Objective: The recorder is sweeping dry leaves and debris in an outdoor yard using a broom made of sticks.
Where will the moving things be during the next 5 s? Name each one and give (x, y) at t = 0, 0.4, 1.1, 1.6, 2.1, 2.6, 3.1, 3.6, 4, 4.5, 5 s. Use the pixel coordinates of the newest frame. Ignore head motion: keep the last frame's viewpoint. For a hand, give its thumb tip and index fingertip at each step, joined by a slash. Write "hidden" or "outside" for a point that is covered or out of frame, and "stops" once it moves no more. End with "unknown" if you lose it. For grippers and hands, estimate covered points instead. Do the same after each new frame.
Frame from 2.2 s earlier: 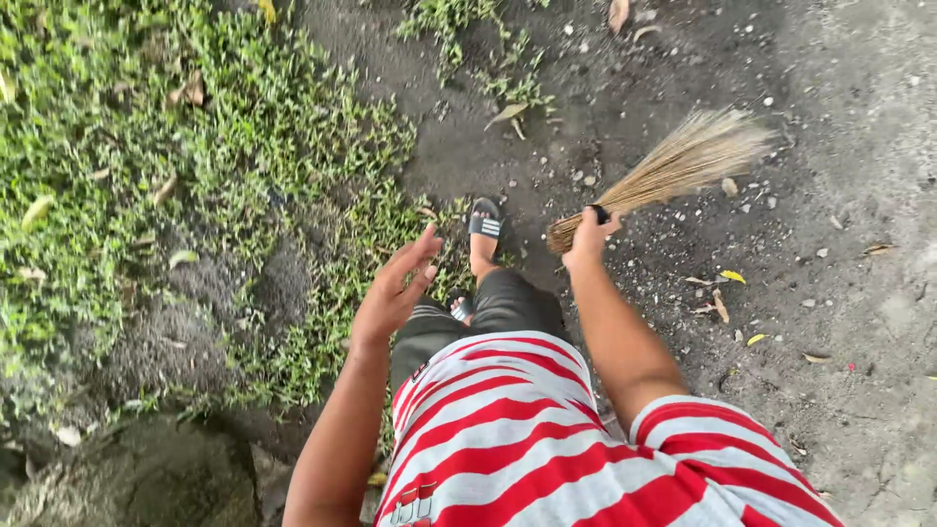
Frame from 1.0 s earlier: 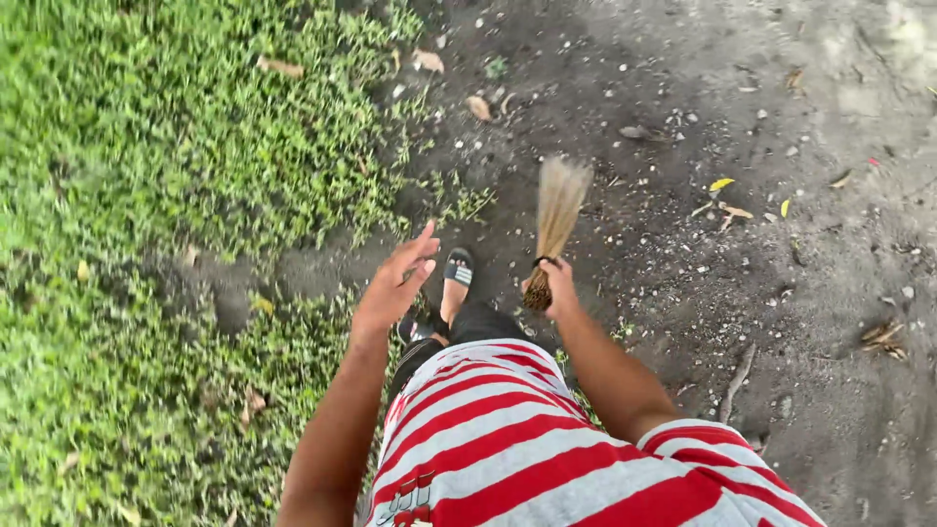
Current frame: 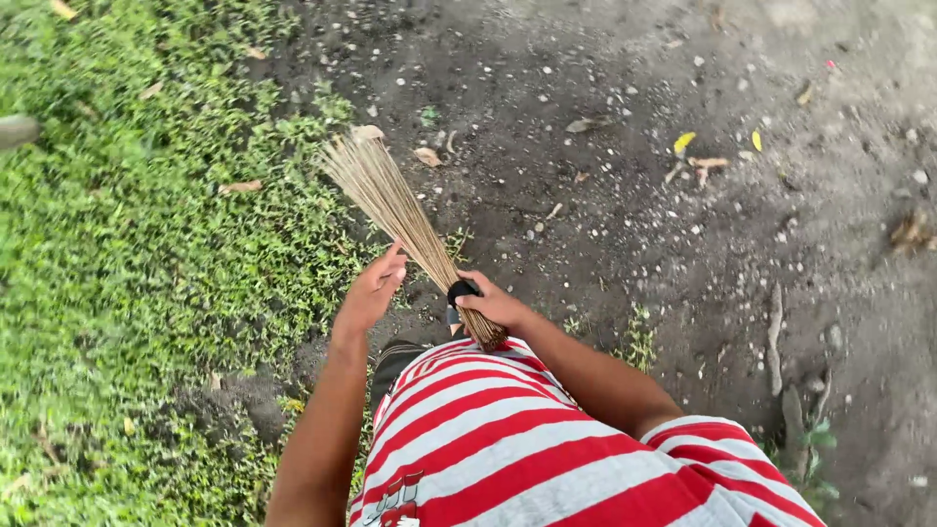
stick broom with black band: (410, 231) (366, 237) (227, 238) (296, 158) (180, 184) (65, 299) (169, 208) (199, 98) (250, 74) (321, 154) outside
left hand: (402, 272)/(398, 241) (373, 281)/(364, 252) (303, 264)/(252, 258) (372, 234)/(332, 196) (239, 244)/(190, 205) (88, 321)/(46, 325) (63, 233)/(47, 213) (54, 133)/(56, 101) (28, 76)/(43, 41) (86, 46)/(115, 21) outside
right hand: (458, 301)/(457, 274) (431, 296)/(425, 268) (414, 315)/(385, 265) (401, 217)/(409, 217) (318, 231)/(325, 232) (172, 331)/(179, 327) (179, 237)/(191, 243) (181, 162)/(217, 150) (247, 99)/(276, 109) (263, 159)/(288, 170) (256, 21)/(290, 26)

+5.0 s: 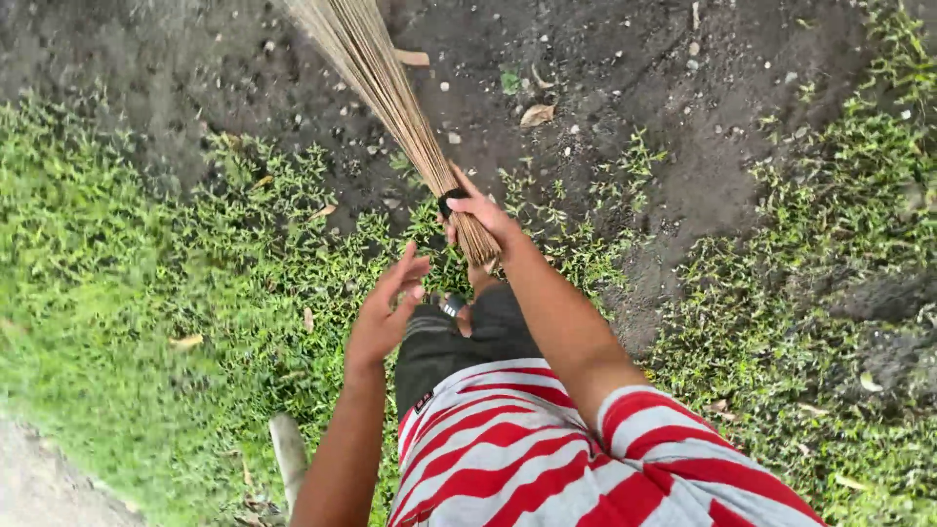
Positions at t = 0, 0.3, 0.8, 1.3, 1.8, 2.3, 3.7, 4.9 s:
stick broom with black band: (398, 114) (602, 156) (475, 24) (695, 129) (720, 31) (865, 38) outside outside
long tan dry leaf: (411, 57) (411, 57) outside outside stops
oval tan dry leaf: (537, 114) (537, 114) (490, 70) outside stops
left hand: (421, 292)/(412, 246) (476, 231)/(482, 184) (473, 116)/(493, 65) (604, 52)/(648, 16) outside outside outside outside
right hand: (453, 202)/(452, 168) (571, 235)/(589, 210) (491, 111)/(492, 89) (625, 174)/(636, 177) (674, 63)/(661, 70) (791, 89)/(795, 97) outside outside

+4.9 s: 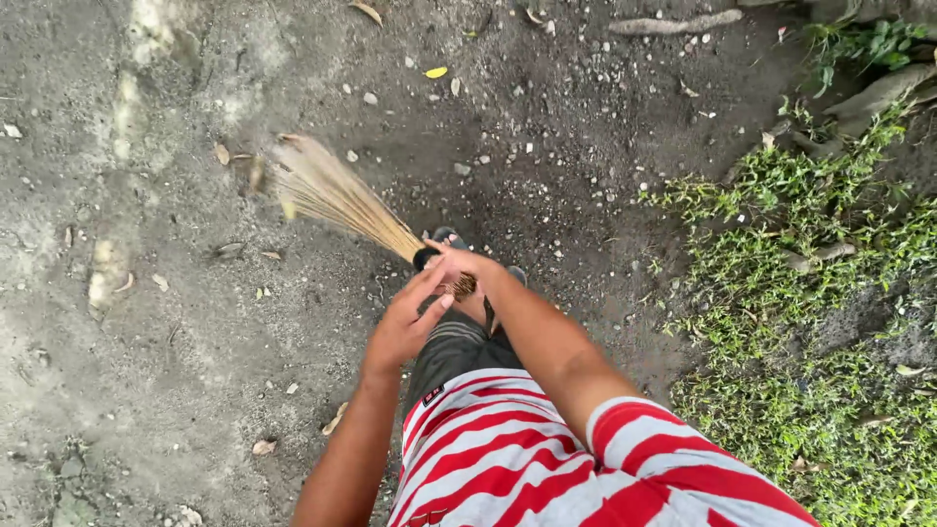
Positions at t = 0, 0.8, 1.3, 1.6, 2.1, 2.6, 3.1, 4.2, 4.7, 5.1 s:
stick broom with black band: (363, 215) (445, 114) outside (639, 7) outside outside outside outside outside outside
pointed yellow leaf: (287, 205) (226, 213) stops
small yellow leaf: (435, 72) outside (180, 6) (135, 12) stops
left hand: (447, 298)/(446, 261) (415, 174)/(411, 129) (437, 58)/(436, 3) (419, 24)/outside outside outside outside outside outside outside
right hand: (428, 259)/(419, 252) (443, 164)/(441, 173) (543, 98)/(557, 67) (597, 51)/(590, 67) (348, 9)/(345, 23) outside outside outside outside outside

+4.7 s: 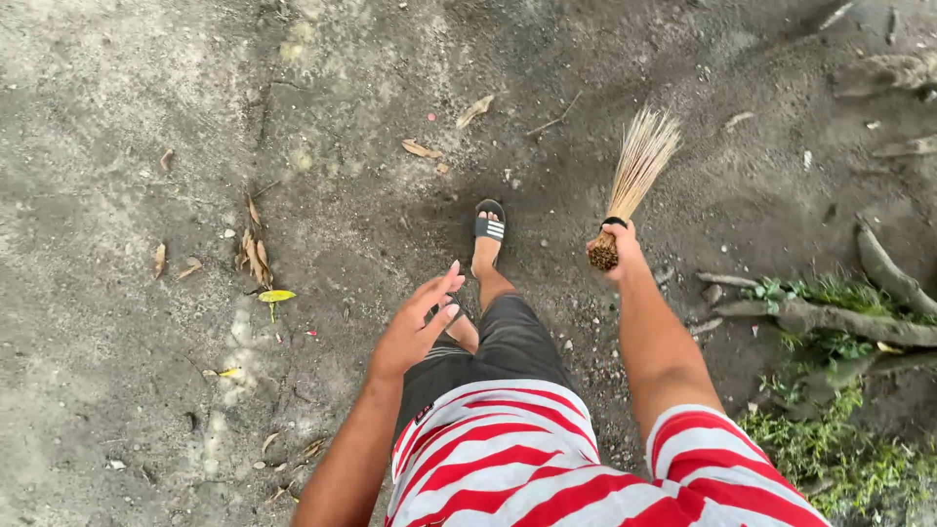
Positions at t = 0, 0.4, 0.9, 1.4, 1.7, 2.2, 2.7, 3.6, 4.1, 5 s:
stick broom with black band: (631, 186) (377, 177) (613, 119) (637, 146) (600, 98) (612, 129) (684, 164) (767, 3) outside outside
left hand: (452, 309)/(456, 263) (455, 220)/(451, 177) (498, 163)/(503, 106) (504, 139)/(510, 80) (515, 125)/(520, 65) (547, 112)/(560, 54) (655, 59)/(689, 2) outside outside outside
right hand: (600, 223)/(609, 215) (424, 222)/(427, 226) (613, 193)/(617, 171) (621, 181)/(625, 177) (603, 176)/(614, 152) (611, 197)/(619, 179) (657, 211)/(659, 208) (746, 55)/(748, 59) (692, 36)/(692, 31) (808, 28)/(803, 32)

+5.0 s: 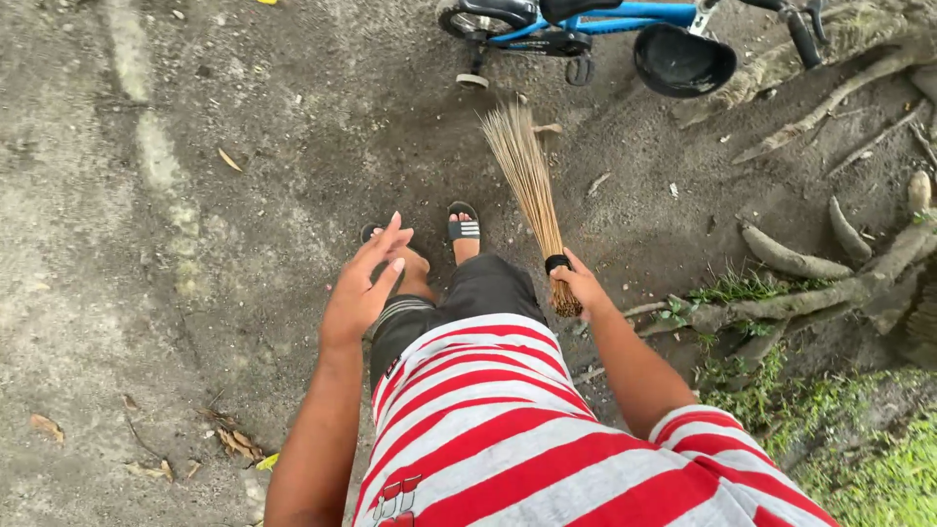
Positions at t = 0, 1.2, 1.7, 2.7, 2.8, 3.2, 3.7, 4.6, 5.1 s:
stick broom with black band: (534, 202) (357, 161) (111, 227) outside outside outside outside outside outside
left hand: (400, 264)/(397, 216) (224, 303)/(202, 262) (38, 315)/outside outside outside outside outside outside outside
right hand: (553, 274)/(563, 249) (362, 214)/(369, 191) (191, 244)/(193, 229) (97, 65)/(111, 37) (125, 14)/outside (26, 2)/outside outside outside outside

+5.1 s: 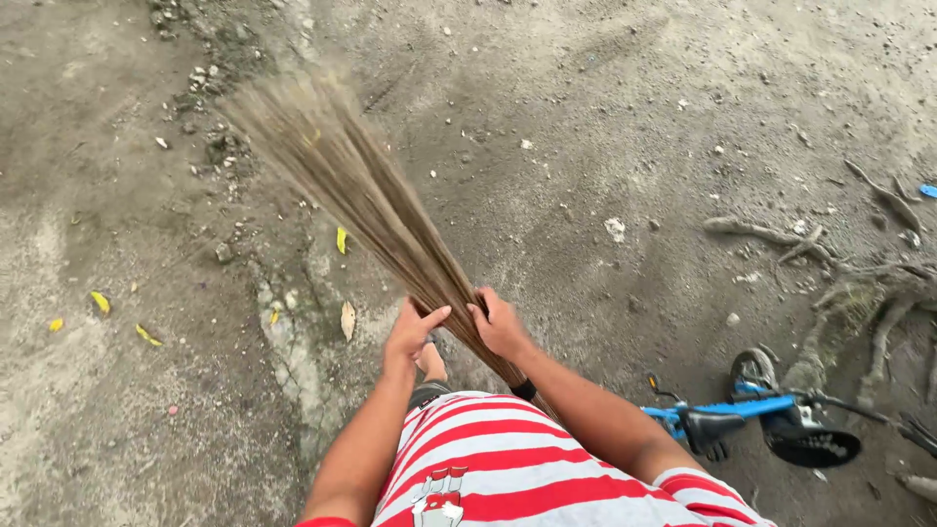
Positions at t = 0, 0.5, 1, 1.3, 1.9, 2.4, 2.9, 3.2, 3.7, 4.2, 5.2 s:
stick broom with black band: (388, 234) (379, 150) (355, 64) (358, 48) outside outside (325, 14) (244, 84) (323, 65) (289, 156) (170, 60)
golden yellow leaf: (308, 140) (308, 140) (308, 140) (308, 140) (308, 140) (308, 140) (308, 140) (219, 229) (210, 325) stops
left hand: (446, 310)/(430, 284) (414, 204)/(402, 186) (416, 101)/(398, 96) (408, 74)/(391, 74) (307, 4)/(293, 8) outside/(271, 10) outside/(292, 5) outside/(272, 10) (277, 30)/(251, 44) (285, 70)/(262, 92) (180, 73)/(159, 95)
right hand: (470, 304)/(475, 294) (457, 179)/(462, 177) (446, 98)/(449, 99) (442, 65)/(446, 66) (402, 24)/(386, 9) outside (342, 25)/(349, 33) (300, 46)/(294, 67) (327, 75)/(332, 82) (310, 102)/(303, 126) (199, 75)/(204, 79)

